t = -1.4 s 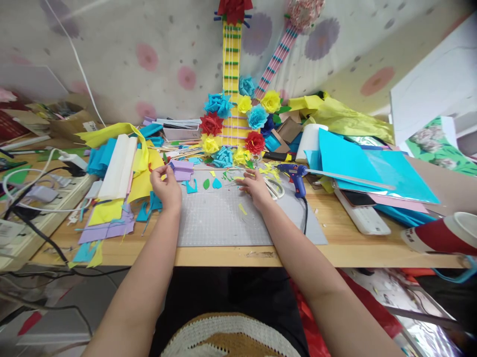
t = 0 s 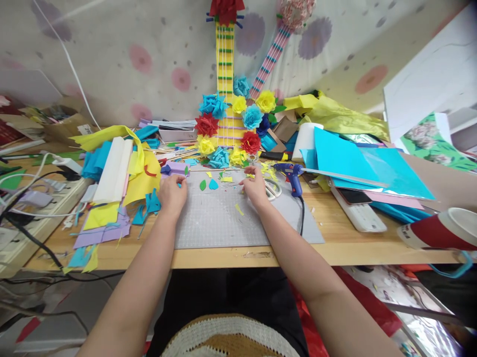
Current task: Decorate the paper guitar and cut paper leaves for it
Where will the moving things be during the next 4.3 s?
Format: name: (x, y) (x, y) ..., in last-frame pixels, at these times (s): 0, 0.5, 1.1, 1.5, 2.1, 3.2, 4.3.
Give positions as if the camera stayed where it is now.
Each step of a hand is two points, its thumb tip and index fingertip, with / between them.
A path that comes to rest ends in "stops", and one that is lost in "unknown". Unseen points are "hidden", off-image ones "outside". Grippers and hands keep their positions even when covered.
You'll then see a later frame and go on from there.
green paper leaf: (186, 171) (195, 180) stops
left hand: (185, 181)/(186, 182) (193, 186)/(191, 182) (192, 186)/(190, 180) (193, 182)/(190, 176) (198, 179)/(195, 183) (218, 193)/(226, 181) (194, 183)/(195, 171)
right hand: (246, 182)/(245, 169) (231, 188)/(231, 186) (229, 187)/(229, 189) (234, 180)/(234, 182) (237, 182)/(233, 182) (246, 184)/(238, 182) (230, 184)/(227, 183)

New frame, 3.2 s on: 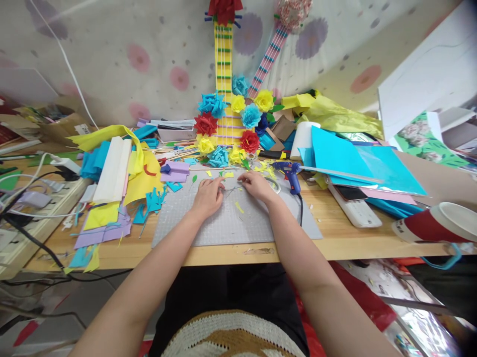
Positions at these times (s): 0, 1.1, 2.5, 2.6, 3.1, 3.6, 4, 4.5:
blue hot glue gun: (290, 174) (290, 174) (288, 170) (289, 169) (261, 161) (246, 180) stops
left hand: (218, 192)/(226, 180) (194, 182)/(195, 170) (216, 188)/(218, 188) (214, 187)/(216, 188) (214, 190)/(213, 192) stops
right hand: (246, 183)/(238, 181) (230, 183)/(227, 182) (280, 176)/(290, 178) (281, 175)/(288, 178) (256, 165)/(254, 172) (241, 185)/(245, 193) (240, 188)/(242, 191) (239, 188)/(241, 188)

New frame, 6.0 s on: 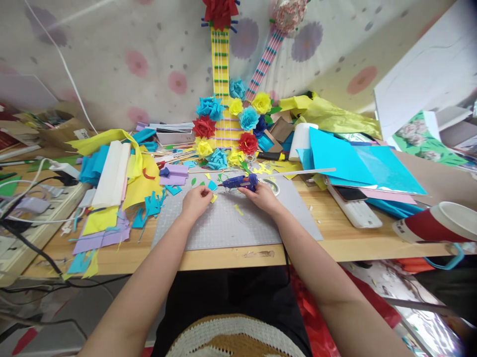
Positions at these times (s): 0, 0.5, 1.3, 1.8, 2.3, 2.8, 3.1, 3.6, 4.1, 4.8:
blue hot glue gun: (244, 181) (261, 171) (286, 172) stops
left hand: (212, 193)/(211, 196) (212, 192)/(211, 194) (207, 189)/(208, 189) (211, 189)/(212, 191) (187, 180)/(187, 182) (203, 182)/(203, 183) (210, 189)/(209, 191) (183, 181)/(184, 183) (186, 180)/(186, 183) (191, 182)/(190, 184)
right hand: (240, 188)/(243, 188) (256, 173)/(253, 185) (278, 179)/(291, 178) (265, 188)/(277, 196) (212, 188)/(210, 188) (232, 176)/(225, 171) (235, 180)/(229, 175) (211, 187)/(208, 177) (202, 187)/(199, 181) (207, 188)/(203, 181)

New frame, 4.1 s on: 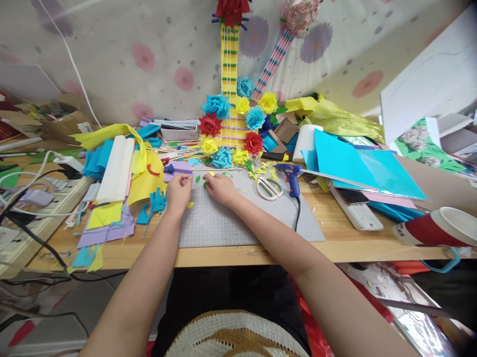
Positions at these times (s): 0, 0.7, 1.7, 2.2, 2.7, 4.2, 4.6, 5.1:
left hand: (191, 178)/(191, 180) (196, 179)/(195, 182) (197, 179)/(196, 182) (204, 182)/(203, 182) (205, 184)/(205, 187) (215, 190)/(214, 191) stops
right hand: (207, 185)/(203, 179) (212, 186)/(207, 179) (204, 188)/(207, 184) (216, 181)/(216, 183) (214, 190)/(213, 189) (223, 184)/(222, 188) (224, 183)/(223, 187) (226, 181)/(226, 185)

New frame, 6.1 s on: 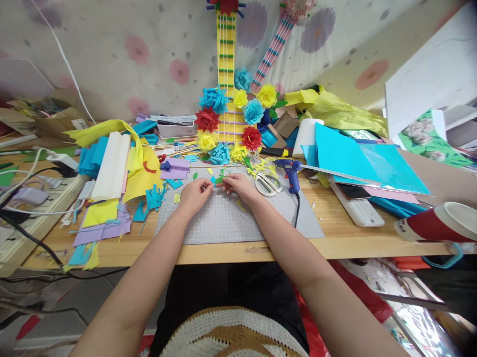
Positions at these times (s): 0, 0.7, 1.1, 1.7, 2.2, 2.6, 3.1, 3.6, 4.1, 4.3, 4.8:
green paper leaf: (219, 179) (219, 180) (219, 182) (220, 181) (215, 177) (200, 167) (210, 171) (211, 171) (186, 163) hidden hidden
left hand: (213, 187)/(212, 188) (213, 186)/(213, 188) (213, 188)/(213, 189) (214, 188)/(213, 189) (208, 184)/(208, 186) (194, 174)/(194, 174) (181, 178)/(171, 173) (168, 172)/(156, 167) (176, 174)/(169, 166) (185, 180)/(182, 174) (188, 177)/(183, 173)
right hand: (222, 179)/(223, 183) (221, 180)/(221, 183) (218, 181)/(220, 183) (218, 183)/(220, 181) (236, 161)/(236, 164) unknown

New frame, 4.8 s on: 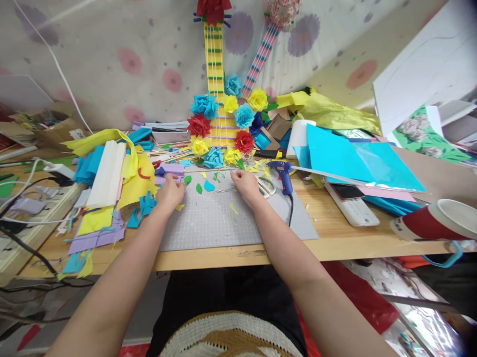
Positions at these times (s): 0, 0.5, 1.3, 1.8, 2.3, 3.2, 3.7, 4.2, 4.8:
green paper leaf: (188, 180) (188, 180) (188, 180) (188, 180) (194, 180) (202, 179) (199, 182) stops
green paper leaf: (199, 188) (199, 188) (197, 187) (198, 188) (199, 189) (211, 186) (218, 184) stops
left hand: (182, 182)/(177, 179) (183, 179)/(179, 174) (201, 190)/(199, 180) (201, 188)/(201, 181) (189, 178)/(190, 176) (207, 187)/(202, 176) (199, 183)/(193, 177) (200, 181)/(196, 179) (197, 182)/(191, 181)
right hand: (231, 173)/(237, 182) (231, 171)/(236, 183) (240, 170)/(238, 173) (235, 172)/(237, 176) (229, 176)/(227, 172) (221, 183)/(215, 178) (224, 184)/(216, 179) (234, 181)/(231, 177) (265, 183)/(268, 187)

